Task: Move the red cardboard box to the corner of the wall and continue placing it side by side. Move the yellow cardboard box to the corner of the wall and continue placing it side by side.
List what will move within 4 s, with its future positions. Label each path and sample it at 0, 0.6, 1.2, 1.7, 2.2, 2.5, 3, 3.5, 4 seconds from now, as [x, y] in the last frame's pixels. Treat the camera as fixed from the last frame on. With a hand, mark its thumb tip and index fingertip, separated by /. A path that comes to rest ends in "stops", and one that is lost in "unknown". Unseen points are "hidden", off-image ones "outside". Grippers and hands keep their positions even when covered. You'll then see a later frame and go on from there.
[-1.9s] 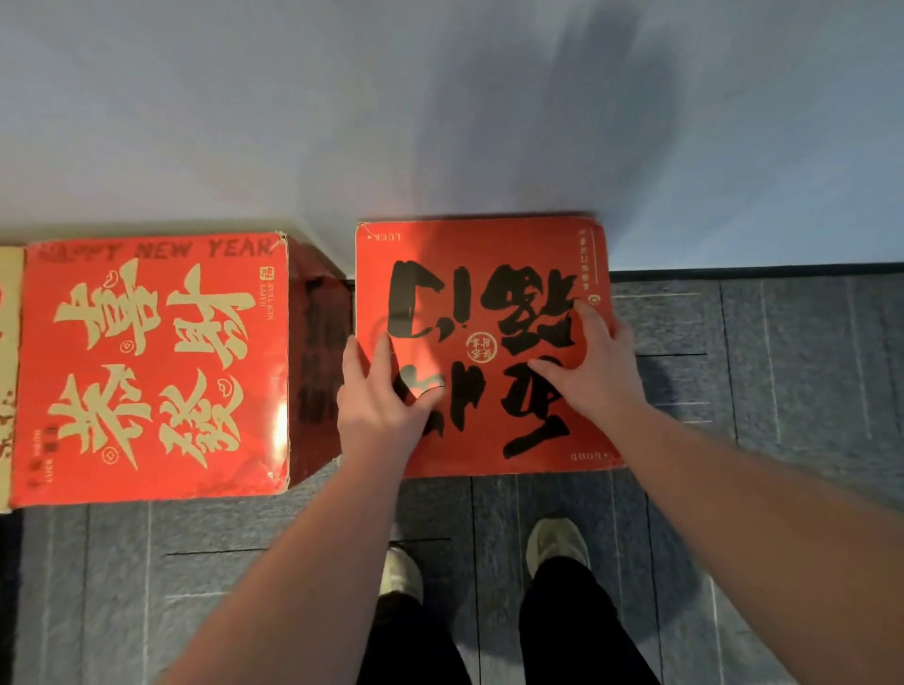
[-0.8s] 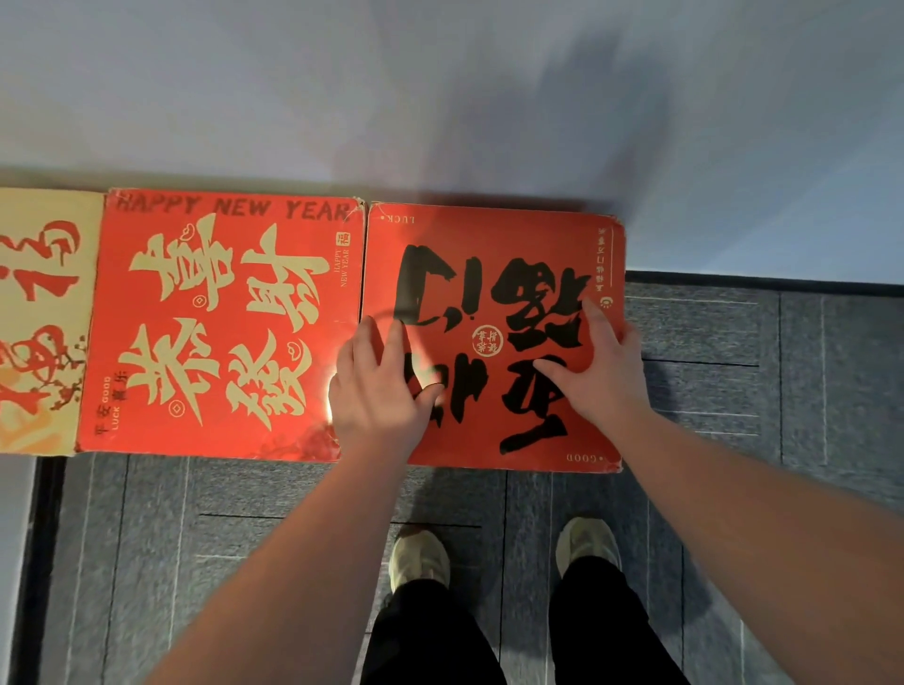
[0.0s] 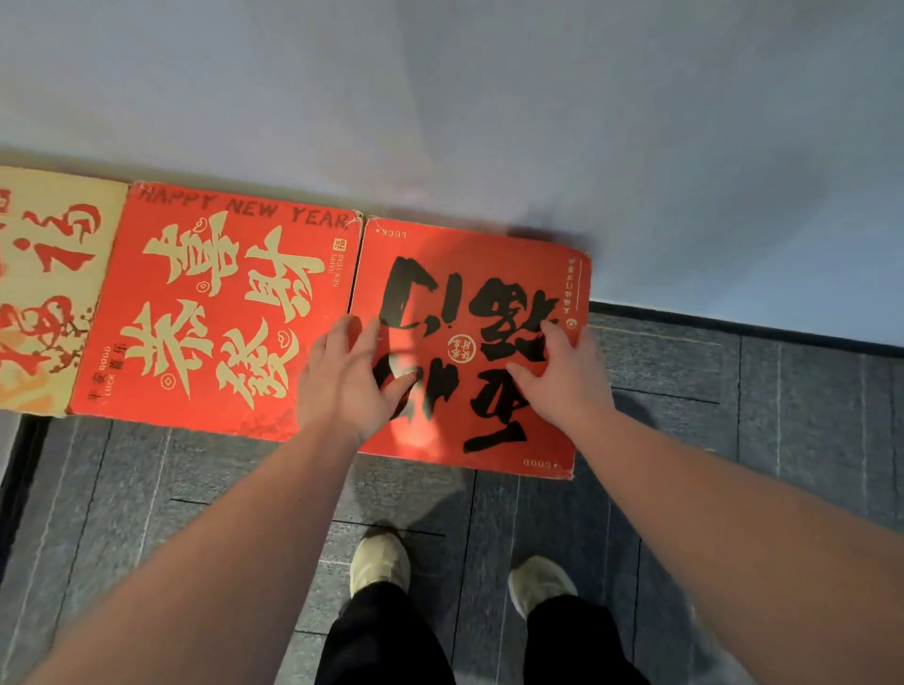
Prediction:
red cardboard box with black calligraphy: [463, 347] [461, 320] stops
left hand: [410, 367]/[370, 313] [227, 572]/[135, 534] outside unknown
right hand: [508, 356]/[547, 313] [356, 489]/[371, 401] outside unknown

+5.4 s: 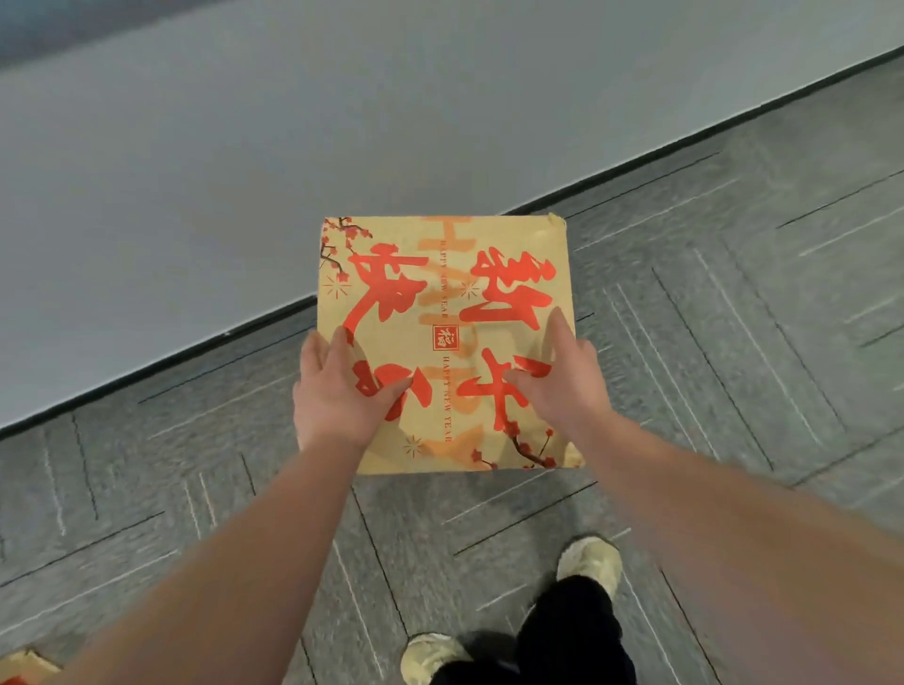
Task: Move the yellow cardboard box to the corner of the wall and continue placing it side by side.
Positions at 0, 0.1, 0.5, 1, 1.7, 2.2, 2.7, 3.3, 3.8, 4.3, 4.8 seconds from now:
yellow cardboard box with red calligraphy: [446, 340] [499, 309] [752, 194] outside outside outside outside outside outside outside outside
left hand: [408, 371]/[335, 319] [472, 327]/[401, 267] [803, 169]/[742, 88] outside outside outside outside outside outside outside outside
right hand: [506, 365]/[553, 306] [566, 332]/[618, 278] [900, 209]/outside outside outside outside outside outside outside outside outside

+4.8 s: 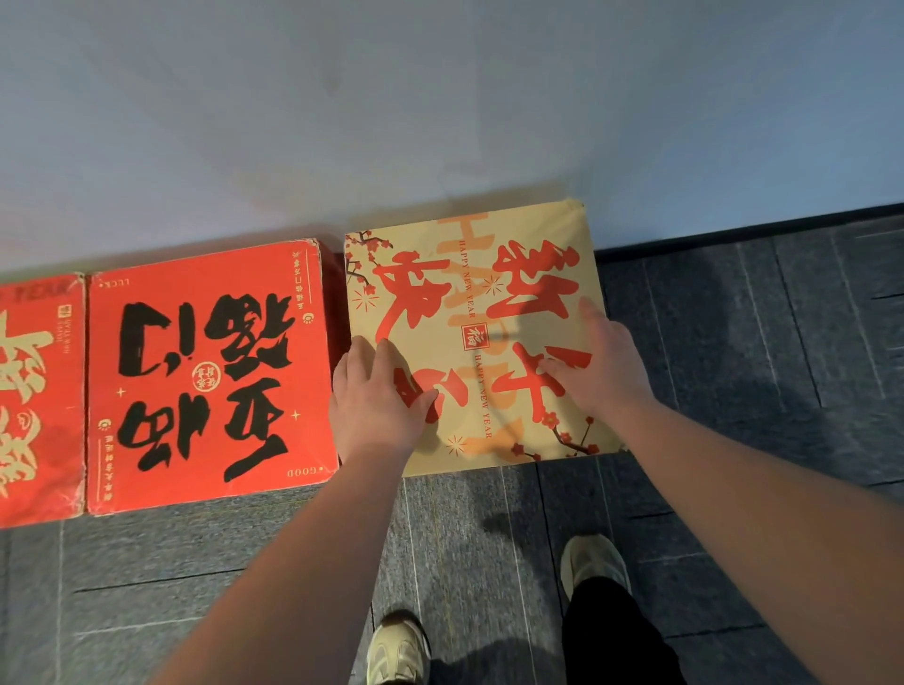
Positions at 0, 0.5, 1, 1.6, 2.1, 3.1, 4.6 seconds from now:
yellow cardboard box with red calligraphy: [476, 336] [451, 338] [456, 339] [452, 352] stops
left hand: [430, 384]/[381, 338] [405, 381]/[353, 324] [393, 373]/[331, 317] [105, 634]/[32, 606] outside unknown
right hand: [539, 350]/[581, 292] [514, 350]/[555, 292] [512, 335]/[543, 282] [272, 488]/[276, 394] outside unknown

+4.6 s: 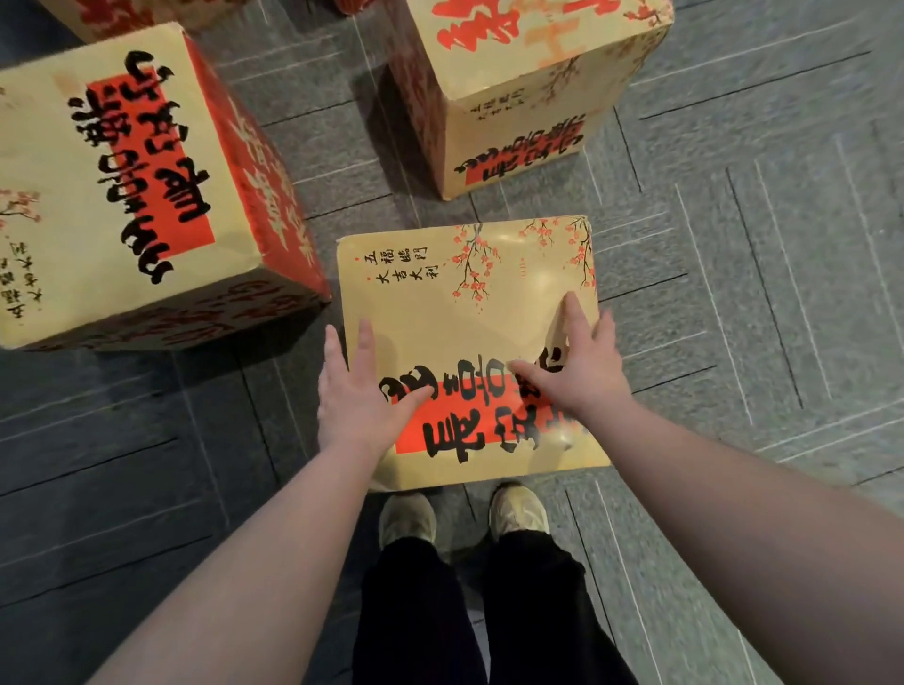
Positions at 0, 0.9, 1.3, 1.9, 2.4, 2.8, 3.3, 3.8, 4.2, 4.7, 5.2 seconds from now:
yellow cardboard box with black calligraphy on a red stripe: [473, 353] [694, 351] outside hidden hidden hidden hidden hidden outside outside outside
left hand: [427, 382]/[355, 313] [600, 352]/[562, 233] outside unknown
right hand: [513, 361]/[574, 288] [697, 372]/[796, 338] outside outside unknown

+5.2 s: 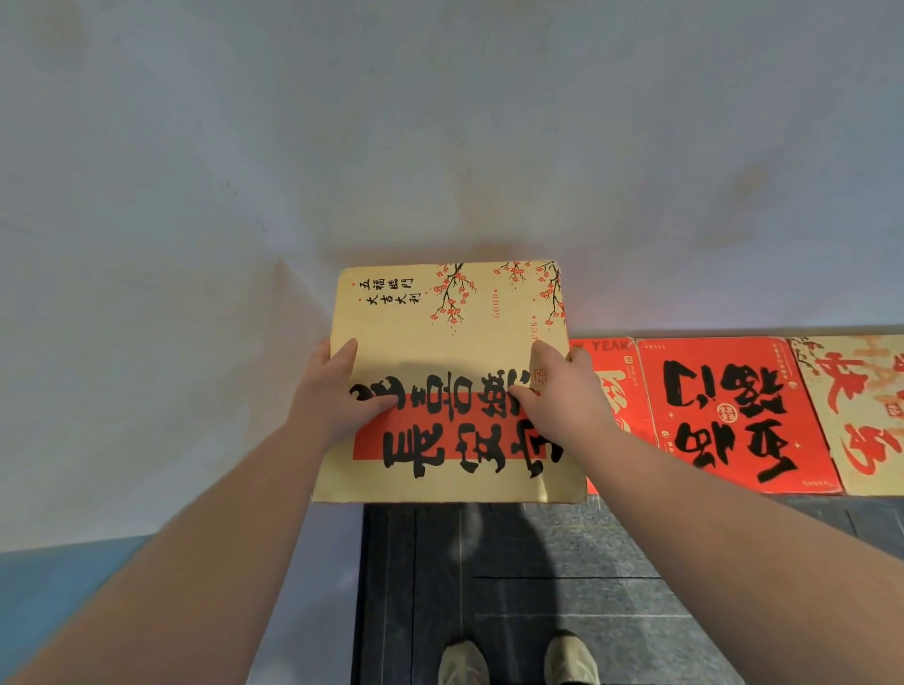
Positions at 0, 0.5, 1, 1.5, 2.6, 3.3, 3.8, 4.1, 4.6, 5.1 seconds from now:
yellow cardboard box with black calligraphy on a red stripe: [451, 380] [427, 379] [414, 377] [409, 378] [400, 374] [390, 372] [396, 366] [396, 366] [396, 366] hidden
left hand: [396, 391]/[351, 335] [362, 390]/[320, 337] [340, 387]/[301, 336] [334, 390]/[296, 343] [352, 390]/[319, 370] [368, 388]/[343, 378] [342, 434]/[297, 397] [261, 663]/[207, 629] unknown
right hand: [511, 382]/[533, 360] [478, 380]/[497, 359] [455, 380]/[476, 361] [449, 384]/[471, 363] [443, 395]/[474, 338] [451, 393]/[478, 343] [418, 414]/[428, 357] [337, 589]/[346, 520] outside unknown

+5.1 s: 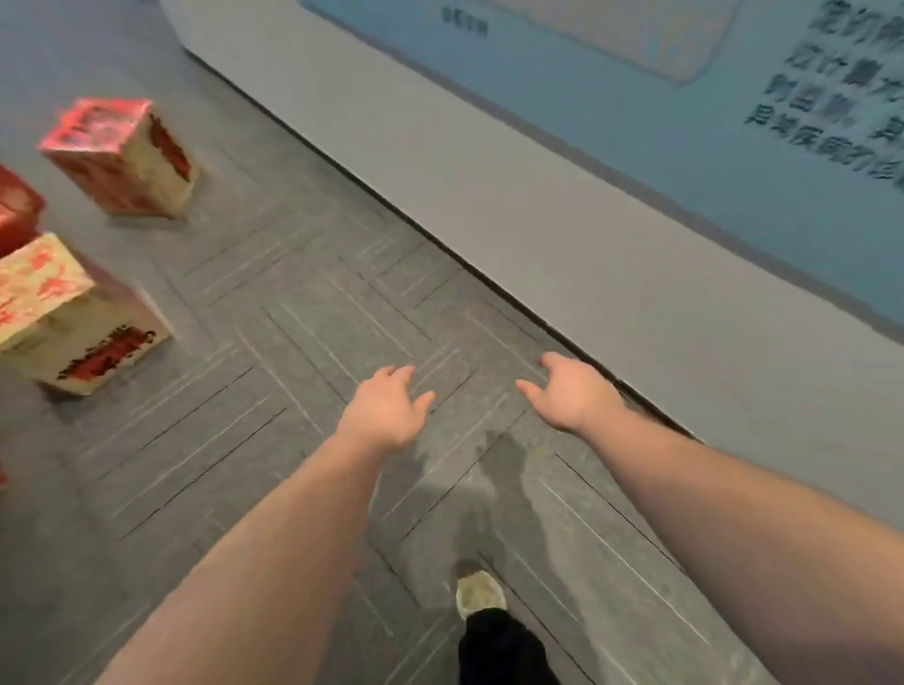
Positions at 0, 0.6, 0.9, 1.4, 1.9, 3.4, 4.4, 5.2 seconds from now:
yellow cardboard box with red calligraphy: [71, 314] [71, 314] [71, 314] [71, 314] [74, 321] [141, 178] [337, 144] outside
left hand: [429, 389]/[407, 363] [60, 325]/[45, 325] outside outside outside [2, 110]/outside outside unknown
right hand: [517, 378]/[538, 362] [151, 285]/[183, 276] [39, 266]/[78, 256] outside/[22, 237] [2, 271]/[22, 247] [52, 110]/[98, 97] outside/[134, 14] unknown

